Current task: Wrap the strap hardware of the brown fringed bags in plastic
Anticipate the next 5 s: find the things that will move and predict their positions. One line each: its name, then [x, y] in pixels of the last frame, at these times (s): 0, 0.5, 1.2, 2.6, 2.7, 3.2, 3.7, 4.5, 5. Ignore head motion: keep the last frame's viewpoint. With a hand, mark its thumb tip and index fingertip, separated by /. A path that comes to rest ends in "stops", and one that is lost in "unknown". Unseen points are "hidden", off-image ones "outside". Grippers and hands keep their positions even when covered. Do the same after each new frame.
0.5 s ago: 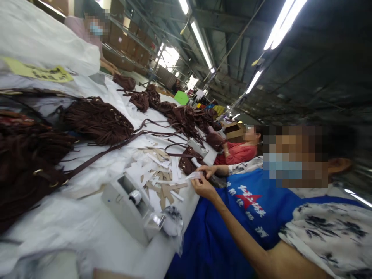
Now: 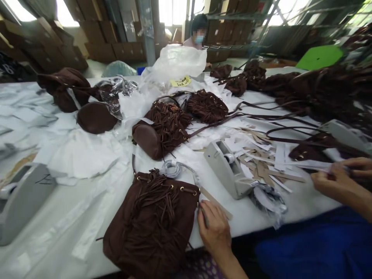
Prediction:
brown fringed drawstring bag: [152, 223] [154, 223] [170, 234] [166, 217] [167, 216] [173, 211] [173, 205] [163, 210] [163, 211]
right hand: [201, 210]/[198, 202] [202, 210]/[200, 203] [206, 210]/[201, 201] [182, 163]/[180, 160] [171, 162]/[173, 160] [175, 157]/[170, 151] [165, 188]/[179, 191] [169, 196]/[165, 187] [226, 209]/[220, 203]

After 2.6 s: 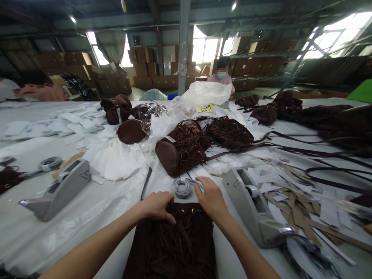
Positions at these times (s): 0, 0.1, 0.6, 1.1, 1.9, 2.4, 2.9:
brown fringed drawstring bag: [171, 242] [172, 240] [180, 234] [181, 227] [169, 232] [170, 234] [170, 235]
left hand: [174, 224]/[173, 205] [173, 225]/[171, 205] [171, 217]/[169, 227] [171, 203]/[172, 213] [169, 198]/[166, 198] unknown
right hand: [196, 185]/[195, 181] [185, 181]/[187, 180] [190, 177]/[186, 170] [176, 207]/[189, 214] [178, 218]/[175, 206] [242, 252]/[235, 242] [318, 268]/[311, 269]

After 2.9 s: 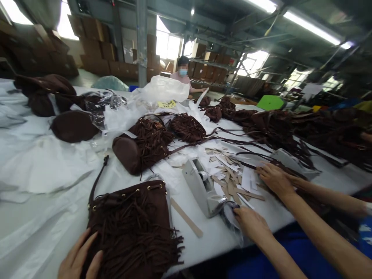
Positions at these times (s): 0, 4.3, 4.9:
brown fringed drawstring bag: [133, 231] [125, 233] [125, 233]
translucent plastic sleeve: hidden outside [79, 275]
left hand: [96, 253]/[97, 231] [95, 196]/[104, 204] outside

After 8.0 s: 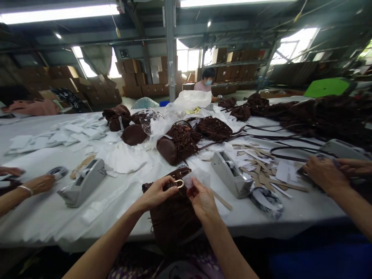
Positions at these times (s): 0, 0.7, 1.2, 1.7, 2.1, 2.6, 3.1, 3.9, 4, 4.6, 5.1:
brown fringed drawstring bag: [173, 215] [173, 211] [172, 212] [174, 212] [176, 203] [174, 202] stops
translucent plastic sleeve: [196, 178] [189, 174] [188, 173] [191, 170] [181, 154] [179, 154] [177, 152] [176, 151] [174, 151] [177, 151] [168, 151]
left hand: [179, 187]/[176, 188] [175, 179]/[172, 185] [177, 179]/[174, 185] [171, 169]/[174, 166] [173, 165]/[172, 154] [169, 165]/[170, 159] [167, 163]/[166, 158] [167, 162]/[166, 163] [166, 161]/[166, 163] [167, 160]/[165, 163] [162, 160]/[164, 161]
right hand: [192, 177]/[195, 179] [186, 173]/[187, 176] [186, 172]/[185, 175] [180, 165]/[176, 167] [174, 157]/[170, 163] [175, 154]/[172, 160] [172, 154]/[171, 162] [173, 154]/[172, 161] [171, 157]/[171, 161] [171, 159]/[169, 165] [164, 162]/[166, 161]

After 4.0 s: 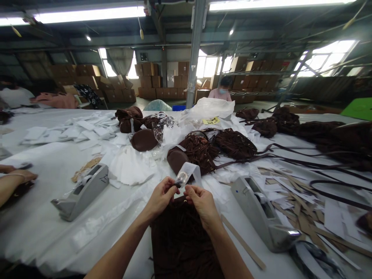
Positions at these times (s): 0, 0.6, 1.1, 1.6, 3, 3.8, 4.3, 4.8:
brown fringed drawstring bag: [183, 242] [184, 242] [182, 240] [181, 239] [180, 240] [185, 239] [188, 232] [189, 233]
translucent plastic sleeve: [189, 174] [193, 175] [182, 173] [179, 174] [176, 171] [178, 172] [175, 170] [172, 178]
left hand: [178, 186]/[177, 187] [179, 185]/[177, 188] [174, 186]/[175, 185] [175, 190]/[176, 187] [169, 183]/[168, 179] [162, 179]/[163, 182] [169, 179]/[169, 179] [165, 179]/[164, 186]
right hand: [186, 183]/[184, 186] [185, 184]/[182, 191] [176, 188]/[178, 186] [176, 187]/[176, 193] [171, 181]/[168, 183] [166, 189]/[162, 187] [167, 190]/[161, 191] [167, 190]/[160, 192]

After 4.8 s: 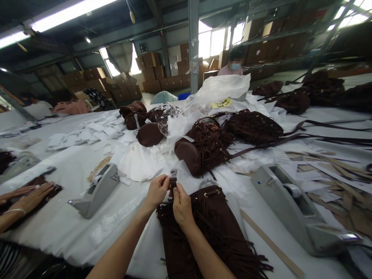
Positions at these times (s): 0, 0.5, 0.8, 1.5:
left hand: [171, 176]/[171, 183] [171, 191]/[170, 199] [173, 185]/[174, 183] [171, 182]/[174, 185]
right hand: [174, 187]/[168, 189] [177, 189]/[172, 192] [179, 184]/[176, 189] [173, 190]/[169, 184]

